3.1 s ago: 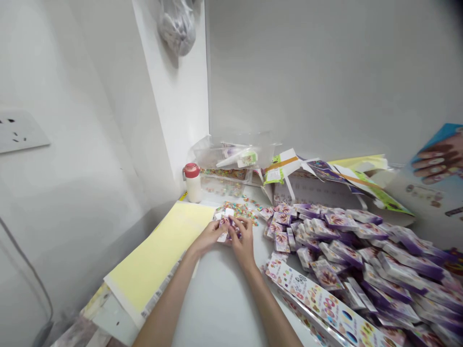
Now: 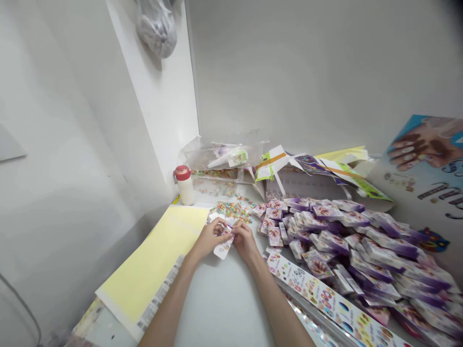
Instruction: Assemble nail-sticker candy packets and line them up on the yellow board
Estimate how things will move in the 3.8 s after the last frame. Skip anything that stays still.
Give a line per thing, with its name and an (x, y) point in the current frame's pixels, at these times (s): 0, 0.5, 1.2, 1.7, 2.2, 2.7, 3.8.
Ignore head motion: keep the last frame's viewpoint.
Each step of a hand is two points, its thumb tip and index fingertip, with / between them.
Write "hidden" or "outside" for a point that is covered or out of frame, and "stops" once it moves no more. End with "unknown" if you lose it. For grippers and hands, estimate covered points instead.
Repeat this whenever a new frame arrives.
small purple and white box: (224, 243) (216, 235) (202, 236) (194, 236) stops
small purple and white box: hidden hidden (220, 224) (224, 225) (227, 226) (221, 228) (227, 235)
left hand: (232, 236)/(227, 229) (222, 225)/(221, 222) (214, 229)/(219, 213) (222, 224)/(220, 223) (231, 231)/(226, 225) (220, 217)/(225, 218) (232, 234)/(228, 219)
right hand: (233, 231)/(238, 232) (230, 229)/(223, 221) (227, 229)/(220, 225) (231, 225)/(228, 217) (232, 233)/(226, 219) (230, 228)/(226, 216) (233, 227)/(233, 218)

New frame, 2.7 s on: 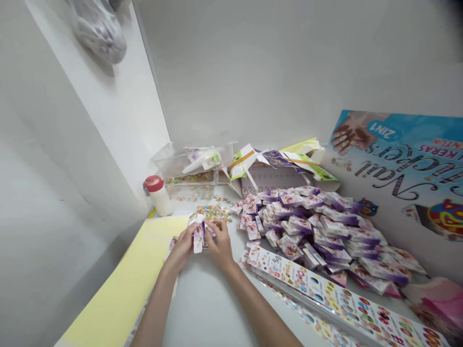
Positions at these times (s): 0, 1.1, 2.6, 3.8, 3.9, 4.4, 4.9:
small purple and white box: (198, 234) (205, 240) (165, 242) (160, 252) stops
small purple and white box: hidden hidden (208, 233) (204, 241) (203, 242) (207, 238) (203, 245)
left hand: (198, 223)/(204, 222) (212, 238)/(206, 224) (173, 230)/(171, 232) (209, 232)/(209, 238) (209, 234)/(208, 240) (211, 235)/(208, 229) (209, 236)/(208, 230)
right hand: (210, 231)/(204, 220) (212, 230)/(211, 221) (210, 234)/(207, 220) (217, 221)/(213, 226) (214, 226)/(213, 220) (216, 226)/(216, 219) (214, 226)/(210, 229)

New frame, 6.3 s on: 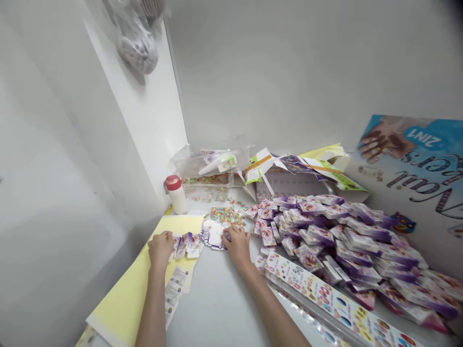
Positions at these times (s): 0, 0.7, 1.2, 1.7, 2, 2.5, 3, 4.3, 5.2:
small purple and white box: (226, 236) (221, 231) (219, 237) (227, 244) (222, 243) (223, 242) (219, 244) (170, 235) (173, 245)
left hand: (169, 233)/(173, 238) (218, 227)/(217, 228) (223, 229)/(222, 226) (233, 240)/(235, 235) (227, 235)/(226, 240) (229, 240)/(226, 226) (225, 239)/(223, 228) (176, 230)/(178, 231) (231, 248)/(233, 241)
right hand: (225, 235)/(223, 235) (233, 226)/(233, 214) (223, 230)/(217, 224) (229, 225)/(228, 235) (233, 223)/(228, 233) (230, 232)/(230, 221) (227, 229)/(225, 226) (224, 239)/(223, 236) (241, 227)/(236, 224)

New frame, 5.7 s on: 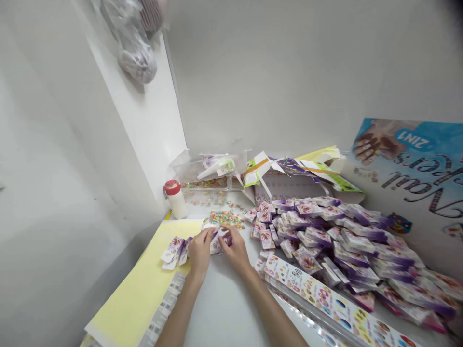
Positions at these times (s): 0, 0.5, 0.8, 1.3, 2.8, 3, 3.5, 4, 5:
small purple and white box: (216, 240) (217, 240) (218, 242) (220, 244) (185, 231) (150, 240) (152, 248) (155, 257) (155, 257)
left hand: (212, 231)/(217, 231) (223, 234)/(222, 223) (223, 236)/(222, 238) (226, 244)/(224, 232) (185, 224)/(181, 220) (153, 234)/(152, 233) (162, 229)/(162, 228) (223, 256)/(227, 235) (226, 235)/(230, 242)
right hand: (223, 238)/(221, 227) (224, 236)/(218, 225) (229, 236)/(223, 235) (229, 239)/(226, 230) (232, 231)/(227, 230) (232, 233)/(229, 230) (222, 243)/(223, 240) (224, 233)/(227, 234) (223, 234)/(222, 233)

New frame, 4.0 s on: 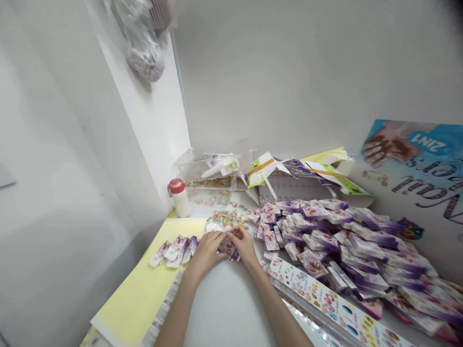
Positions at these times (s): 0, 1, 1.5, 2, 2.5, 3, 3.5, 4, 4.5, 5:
small purple and white box: (228, 246) (226, 245) (227, 241) (225, 246) (224, 247) (222, 248) (216, 235) (166, 243) (166, 246) (166, 250)
left hand: (226, 256)/(230, 235) (229, 235)/(233, 242) (232, 242)/(229, 244) (230, 242)/(230, 236) (228, 240)/(229, 233) (228, 242)/(227, 230) (214, 229)/(213, 223) (165, 235)/(165, 240) (175, 227)/(171, 225) (226, 238)/(231, 236)
right hand: (228, 233)/(231, 234) (226, 234)/(226, 232) (236, 229)/(233, 228) (234, 230)/(230, 232) (230, 235)/(233, 237) (229, 234)/(232, 236) (231, 230)/(223, 230) (226, 241)/(226, 236) (233, 230)/(233, 228) (240, 223)/(233, 220)

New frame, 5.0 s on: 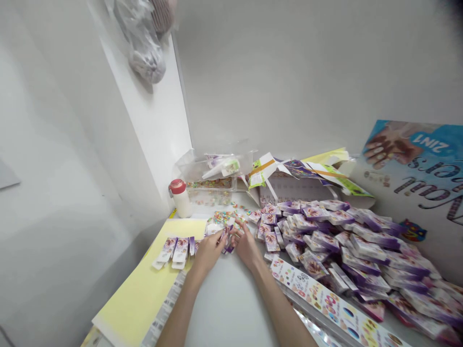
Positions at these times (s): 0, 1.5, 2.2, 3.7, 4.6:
small purple and white box: (226, 238) (227, 244) (224, 247) hidden (172, 247)
left hand: (226, 238)/(231, 236) (231, 242)/(228, 245) (228, 242)/(227, 232) (196, 231)/(198, 222) (228, 232)/(227, 241)
right hand: (240, 224)/(233, 220) (235, 230)/(232, 225) (231, 232)/(230, 231) (225, 243)/(227, 235) (228, 234)/(227, 228)

